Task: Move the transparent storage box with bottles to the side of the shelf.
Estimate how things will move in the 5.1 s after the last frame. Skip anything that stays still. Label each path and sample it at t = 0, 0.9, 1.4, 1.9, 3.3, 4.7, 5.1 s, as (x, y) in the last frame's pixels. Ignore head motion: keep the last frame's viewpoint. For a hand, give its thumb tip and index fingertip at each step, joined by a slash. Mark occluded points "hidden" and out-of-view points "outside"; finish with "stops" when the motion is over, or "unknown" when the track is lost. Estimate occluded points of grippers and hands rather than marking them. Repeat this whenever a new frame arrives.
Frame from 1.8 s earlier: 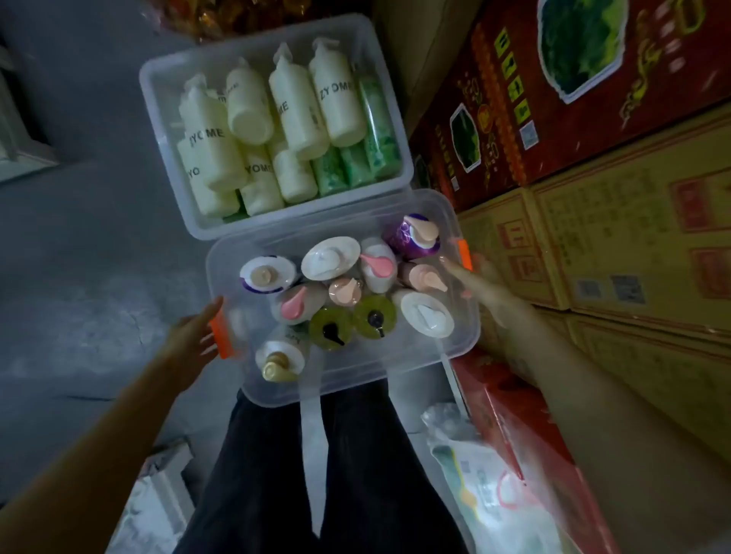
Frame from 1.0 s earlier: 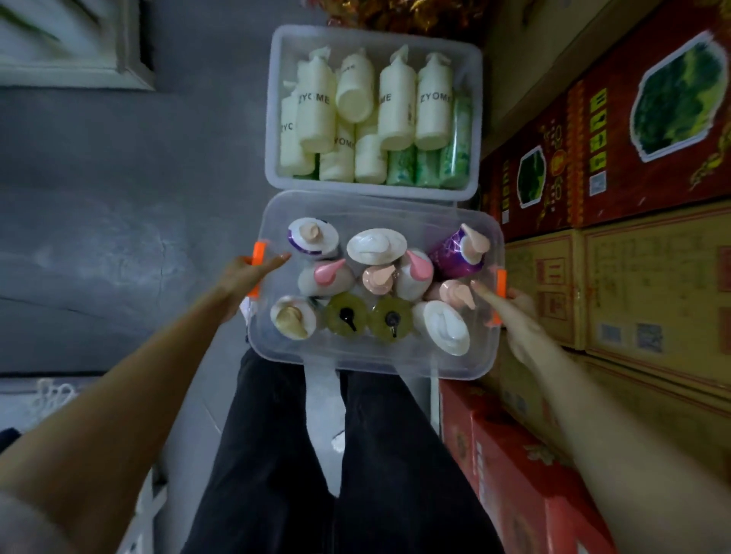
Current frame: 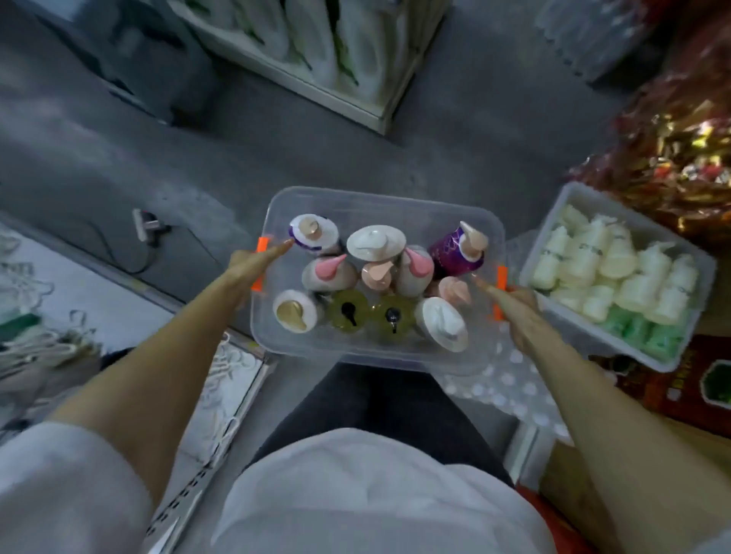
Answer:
clear storage box with orange latches: (378, 281) outside outside outside outside hidden hidden
left hand: (295, 239)/(281, 258) (11, 24)/(63, 92) unknown
right hand: (470, 277)/(479, 291) outside unknown

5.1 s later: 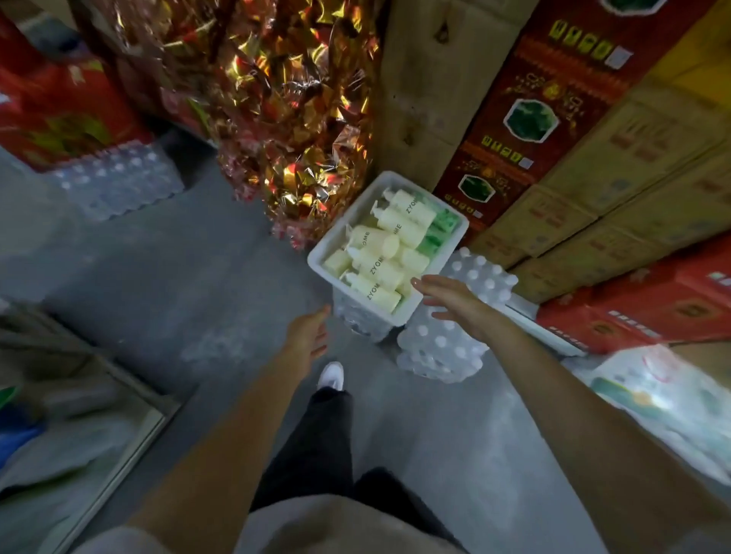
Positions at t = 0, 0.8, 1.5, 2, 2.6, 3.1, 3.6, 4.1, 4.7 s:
white translucent storage bin: (388, 248) (388, 248) (391, 238) (389, 245) (371, 309) outside outside hidden hidden
white ZYOME pump bottle: (411, 208) (411, 208) (412, 204) (410, 206) (394, 265) (273, 527) outside hidden hidden
white ZYOME pump bottle: (400, 226) (400, 226) (401, 223) (398, 226) (379, 290) outside outside hidden hidden
white ZYOME pump bottle: (376, 241) (376, 241) (374, 238) (372, 240) (349, 310) outside outside hidden hidden
left hand: (331, 305)/(327, 318) (333, 278)/(332, 291) (351, 260)/(345, 283) (344, 271)/(342, 285) (315, 351)/(315, 368) outside outside unknown
right hand: (411, 278)/(419, 278) (418, 197)/(431, 195) (418, 197)/(422, 198) (416, 195)/(418, 199) (403, 252)/(408, 248) (271, 478)/(278, 449) outside unknown

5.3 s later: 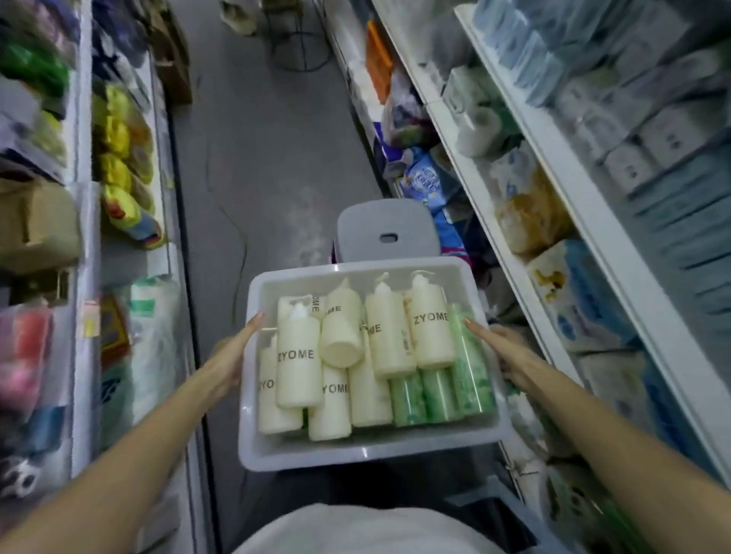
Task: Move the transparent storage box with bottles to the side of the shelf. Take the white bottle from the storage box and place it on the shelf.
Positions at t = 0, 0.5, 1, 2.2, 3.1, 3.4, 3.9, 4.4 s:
white translucent storage bin: (371, 363) (404, 213) (399, 202) (394, 209) stops
white ZYOME pump bottle: (431, 323) (441, 174) (433, 169) (431, 177) (434, 171) (428, 159) (421, 90) outside
white ZYOME pump bottle: (389, 330) (412, 188) (408, 184) stops
white ZYOME pump bottle: (342, 326) (382, 194) stops
left hand: (268, 312)/(276, 337) (326, 163)/(331, 202) (326, 179)/(336, 197) (383, 155)/(383, 158) (410, 166)/(401, 175) (419, 161)/(414, 167) (412, 101)/(417, 100) outside
right hand: (462, 328)/(468, 342) (474, 194)/(483, 205) (458, 170)/(464, 195) (420, 166)/(431, 175) (428, 169)/(433, 168) (427, 161)/(432, 165) (422, 91)/(442, 98) outside

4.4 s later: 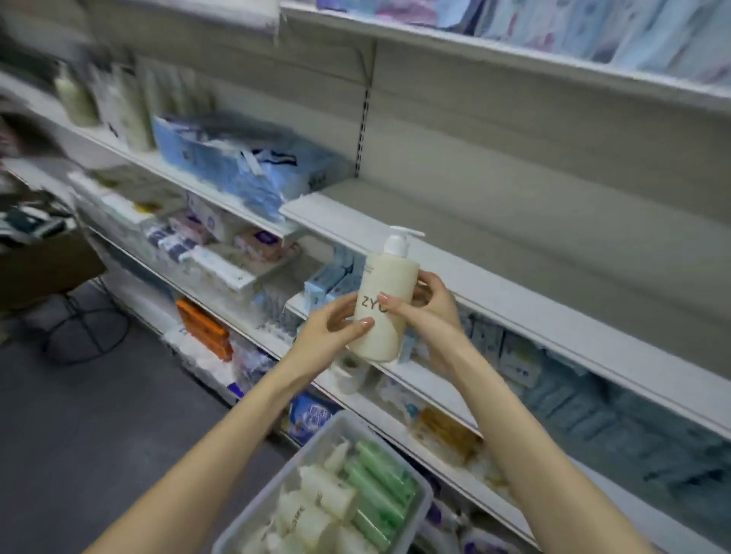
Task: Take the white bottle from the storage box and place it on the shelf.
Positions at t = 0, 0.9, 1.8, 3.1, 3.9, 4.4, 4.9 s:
white ZYOME pump bottle: (385, 304) (335, 178) (371, 154) stops
left hand: (368, 324)/(368, 297) (321, 189)/(325, 167) (331, 164)/(334, 158) (236, 532)/(233, 528) outside outside outside
right hand: (378, 299)/(403, 271) (318, 173)/(348, 152) (354, 166)/(378, 160) (314, 453)/(328, 443) (324, 476)/(330, 463) (321, 486)/(330, 471) (344, 490)/(345, 496)

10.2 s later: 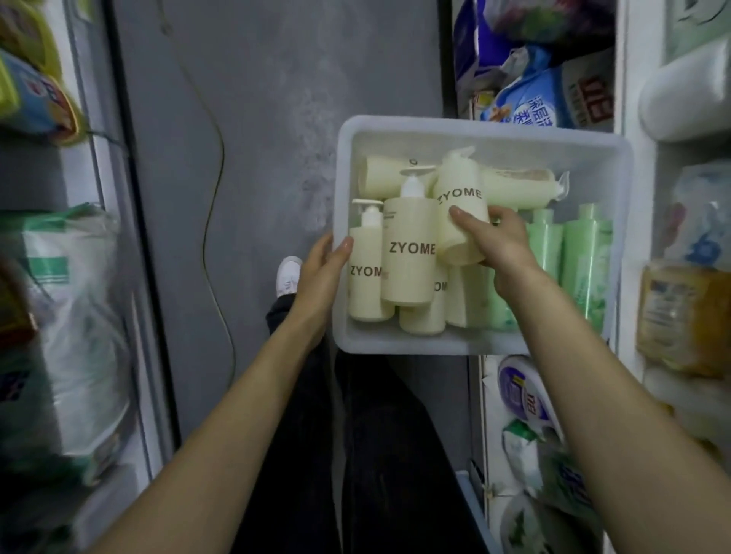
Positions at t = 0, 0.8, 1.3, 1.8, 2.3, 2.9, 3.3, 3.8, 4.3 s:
white ZYOME pump bottle: (460, 209) (481, 242) hidden hidden hidden hidden hidden hidden hidden
left hand: (350, 240)/(348, 234) (383, 222)/(382, 229) unknown
right hand: (451, 204)/(478, 207) (486, 254)/(486, 250) outside unknown

